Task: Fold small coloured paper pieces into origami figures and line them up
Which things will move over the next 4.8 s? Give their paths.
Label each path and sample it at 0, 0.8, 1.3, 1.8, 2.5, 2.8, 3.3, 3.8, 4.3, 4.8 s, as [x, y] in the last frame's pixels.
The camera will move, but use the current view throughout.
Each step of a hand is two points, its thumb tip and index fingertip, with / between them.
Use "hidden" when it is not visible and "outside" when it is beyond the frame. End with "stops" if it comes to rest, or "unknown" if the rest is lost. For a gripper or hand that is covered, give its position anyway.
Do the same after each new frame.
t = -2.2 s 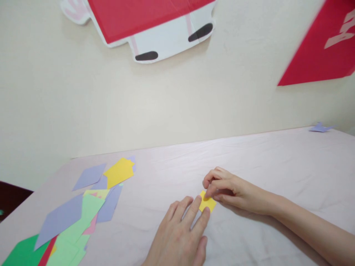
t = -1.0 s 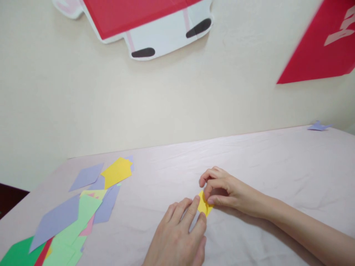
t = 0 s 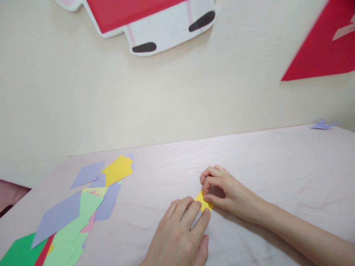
left hand: [200, 232]/[212, 217] [200, 233]/[213, 213] [199, 233]/[212, 213] [198, 234]/[213, 215] [197, 234]/[213, 213] [201, 235]/[216, 216] [197, 247]/[210, 229] [197, 246]/[209, 225] [196, 236]/[207, 211] [195, 213]/[206, 207]
right hand: [207, 195]/[207, 199] [205, 196]/[206, 199] [205, 192]/[203, 194] [207, 192]/[203, 191] [212, 202]/[203, 187] [210, 200]/[203, 187] [212, 196]/[203, 185] [215, 212]/[200, 190] [210, 198]/[203, 193] [210, 208]/[201, 210]

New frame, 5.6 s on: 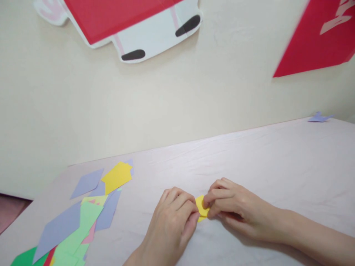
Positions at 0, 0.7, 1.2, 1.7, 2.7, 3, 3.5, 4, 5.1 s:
left hand: [197, 210]/[200, 219] [193, 206]/[198, 216] [193, 204]/[199, 215] [192, 205]/[198, 214] [190, 209]/[200, 210] [189, 211]/[199, 210] [193, 207]/[200, 209] [191, 208]/[201, 211] [186, 220]/[200, 206]
right hand: [221, 212]/[211, 227] [217, 216]/[207, 225] [217, 216]/[210, 226] [216, 220]/[206, 226] [212, 223]/[201, 222] [210, 227]/[205, 225] [212, 225]/[203, 223] [208, 226]/[202, 223] [216, 218]/[209, 226]

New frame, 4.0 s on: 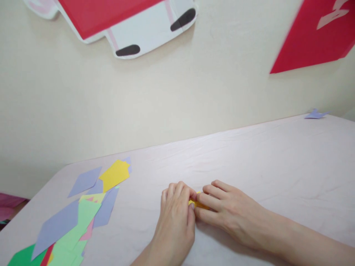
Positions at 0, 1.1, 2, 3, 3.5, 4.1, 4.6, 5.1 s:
small folded yellow paper: [197, 202] [197, 205] [200, 211] [210, 208] [208, 205] stops
left hand: [188, 204]/[197, 207] [183, 216]/[197, 203] [190, 219]/[203, 205] [192, 214]/[208, 215] [201, 221]/[211, 224] [206, 222]/[211, 224] [203, 220]/[211, 222] [206, 222]/[213, 217]
right hand: [204, 221]/[198, 218] [212, 213]/[204, 221] [217, 214]/[205, 207] [228, 202]/[212, 209] [213, 205]/[215, 211] [212, 199]/[212, 204] stops

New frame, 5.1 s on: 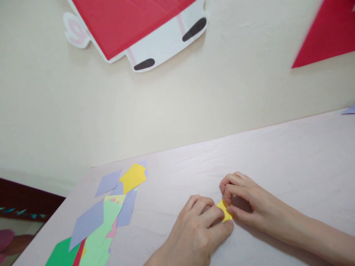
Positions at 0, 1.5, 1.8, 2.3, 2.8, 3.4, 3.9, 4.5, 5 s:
small folded yellow paper: [224, 211] [226, 209] [226, 209] [227, 209] [228, 215] [213, 214] [209, 215] [219, 220] [216, 217]
left hand: [227, 230]/[234, 226] [232, 232]/[235, 231] [233, 232]/[235, 231] [219, 225]/[233, 231] [210, 247]/[225, 205] [213, 234]/[227, 216] [198, 217]/[217, 220] [216, 225]/[221, 232] [212, 222]/[215, 232]
right hand: [231, 205]/[231, 211] [240, 215]/[224, 204] [236, 212]/[224, 202] [242, 202]/[225, 195] [237, 204]/[230, 198] [245, 221]/[226, 206] [232, 226]/[219, 223] [228, 217]/[227, 229] [229, 217]/[229, 225]

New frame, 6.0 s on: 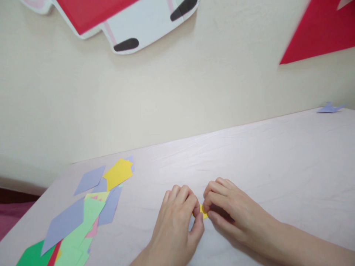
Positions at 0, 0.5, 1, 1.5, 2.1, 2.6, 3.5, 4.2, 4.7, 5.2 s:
left hand: [194, 211]/[199, 218] [195, 211]/[199, 216] [194, 210]/[199, 216] [193, 213]/[199, 214] [189, 212]/[196, 218] [191, 206]/[196, 216] [192, 211]/[200, 216] [194, 214]/[200, 216] [189, 222]/[200, 215] [188, 225]/[199, 214]
right hand: [213, 209]/[209, 218] [215, 209]/[207, 215] [210, 211]/[206, 214] [211, 212]/[206, 213] [210, 211]/[207, 214] [211, 210]/[206, 214] [208, 212]/[206, 214] [219, 210]/[205, 212] [219, 213]/[206, 213] [220, 215]/[203, 209]

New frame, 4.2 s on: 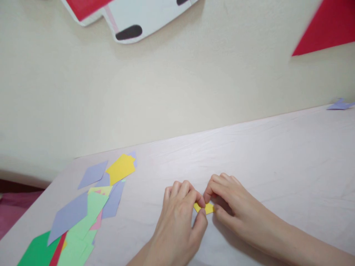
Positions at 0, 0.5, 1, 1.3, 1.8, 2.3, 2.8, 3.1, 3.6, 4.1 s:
small folded yellow paper: [206, 208] [203, 209] [203, 207] [204, 205] [202, 207] [201, 199] [200, 195] [203, 184] [210, 193] [207, 189]
left hand: [197, 210]/[204, 212] [192, 218]/[203, 211] [191, 220]/[202, 210] [196, 212]/[202, 207] [190, 217]/[203, 201] [199, 200]/[203, 196] [195, 188]/[195, 197] [204, 182]/[204, 188] [210, 182]/[207, 192] [214, 189]/[208, 186]
right hand: [223, 206]/[209, 208] [222, 210]/[209, 209] [223, 211]/[206, 205] [213, 208]/[205, 205] [228, 212]/[207, 204] [206, 197]/[209, 204] [205, 195]/[205, 200] [207, 184]/[211, 193] [209, 182]/[213, 189] [210, 180]/[213, 187]

